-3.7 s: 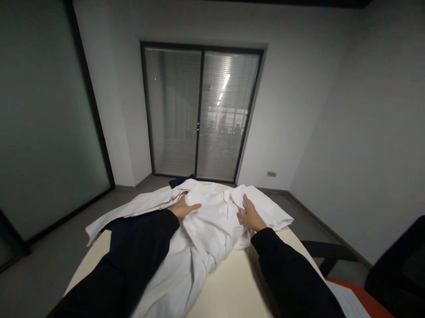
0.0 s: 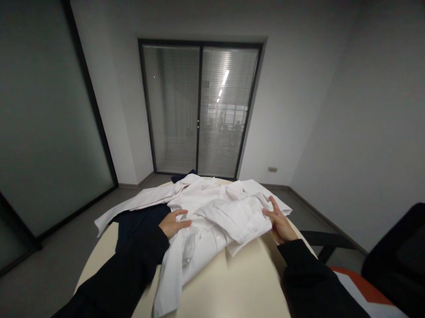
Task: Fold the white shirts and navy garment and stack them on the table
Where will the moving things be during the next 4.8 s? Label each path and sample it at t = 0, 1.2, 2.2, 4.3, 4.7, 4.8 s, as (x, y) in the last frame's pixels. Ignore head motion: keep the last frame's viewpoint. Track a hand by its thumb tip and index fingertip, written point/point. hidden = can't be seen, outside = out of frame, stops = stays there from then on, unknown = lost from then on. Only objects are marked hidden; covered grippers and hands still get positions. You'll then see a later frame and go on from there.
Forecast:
white collared shirt: (212, 225) (223, 233) (227, 244) (217, 242) (214, 237) (214, 233)
left hand: (190, 222)/(187, 213) (205, 240)/(196, 247) outside/(231, 303) (223, 312)/(240, 291) (199, 193)/(203, 190) (199, 188)/(200, 181)

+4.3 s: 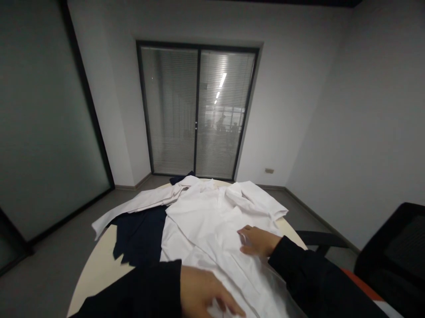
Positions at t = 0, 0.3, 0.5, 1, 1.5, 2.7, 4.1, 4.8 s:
white collared shirt: (216, 243) (213, 239) (213, 235) (212, 228) (214, 216) (211, 224) (216, 244) (214, 246)
left hand: (223, 311)/(239, 290) (198, 194)/(202, 192) (197, 190)/(199, 183) (202, 186)/(201, 186) (178, 169)/(179, 170) unknown
right hand: (244, 246)/(239, 232) (238, 203)/(239, 199) (234, 197)/(237, 192) (233, 193)/(235, 194) (256, 175)/(258, 176) (231, 187)/(233, 176) (171, 302)/(179, 296) outside

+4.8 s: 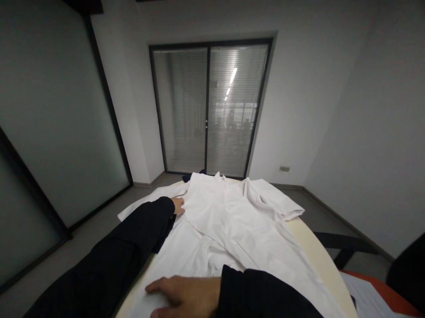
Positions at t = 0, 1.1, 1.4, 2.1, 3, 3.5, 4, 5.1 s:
white collared shirt: (226, 240) (225, 237) (226, 239) (226, 240) (232, 243) (227, 237) (220, 234) (224, 240)
left hand: (184, 211)/(183, 205) (212, 250)/(212, 229) (207, 265)/(208, 226) (200, 241)/(204, 226) (238, 244)/(241, 225) (242, 255)/(246, 235) (243, 255)/(246, 236) (240, 250)/(241, 227)
right hand: outside/(149, 294) (247, 232)/(250, 235) (251, 222)/(252, 225) (259, 240)/(259, 232) (269, 208)/(274, 206) (274, 204)/(277, 205) (248, 206)/(247, 201) unknown

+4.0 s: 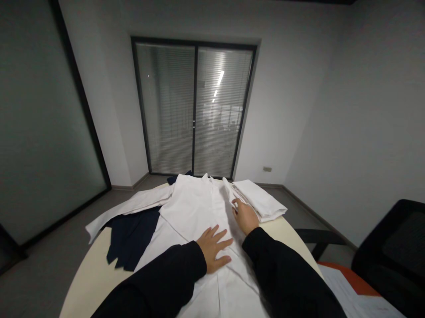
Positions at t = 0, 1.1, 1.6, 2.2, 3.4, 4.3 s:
left hand: (230, 262)/(233, 241) (227, 257)/(228, 231) (223, 253)/(232, 236) (226, 253)/(230, 240) (230, 257)/(232, 259) outside

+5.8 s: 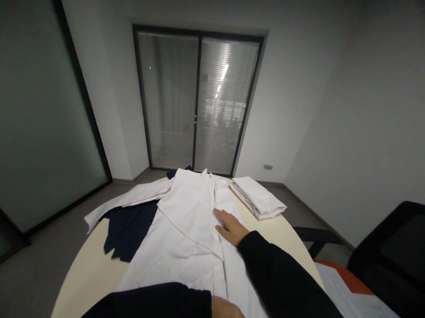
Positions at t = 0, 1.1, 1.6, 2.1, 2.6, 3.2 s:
white collared shirt: (198, 238) (200, 239) (205, 242) stops
left hand: outside (171, 196)/(170, 195) (194, 214)/(192, 201) (197, 205)/(195, 195) (197, 210)/(194, 211) (192, 232)/(188, 229)

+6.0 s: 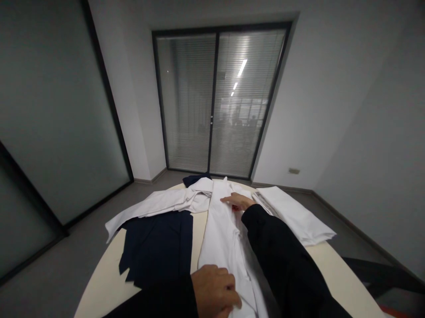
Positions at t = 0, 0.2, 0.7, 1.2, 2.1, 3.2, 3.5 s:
white collared shirt: (227, 247) (232, 251) (243, 277) (248, 287) stops
left hand: (232, 310)/(236, 307) (240, 306)/(239, 304) outside outside outside outside outside
right hand: (221, 203)/(225, 199) (224, 208)/(228, 198) (251, 248)/(247, 232) (250, 292)/(246, 247) (250, 295)/(246, 248) (255, 286)/(246, 277) (254, 276)/(245, 256)

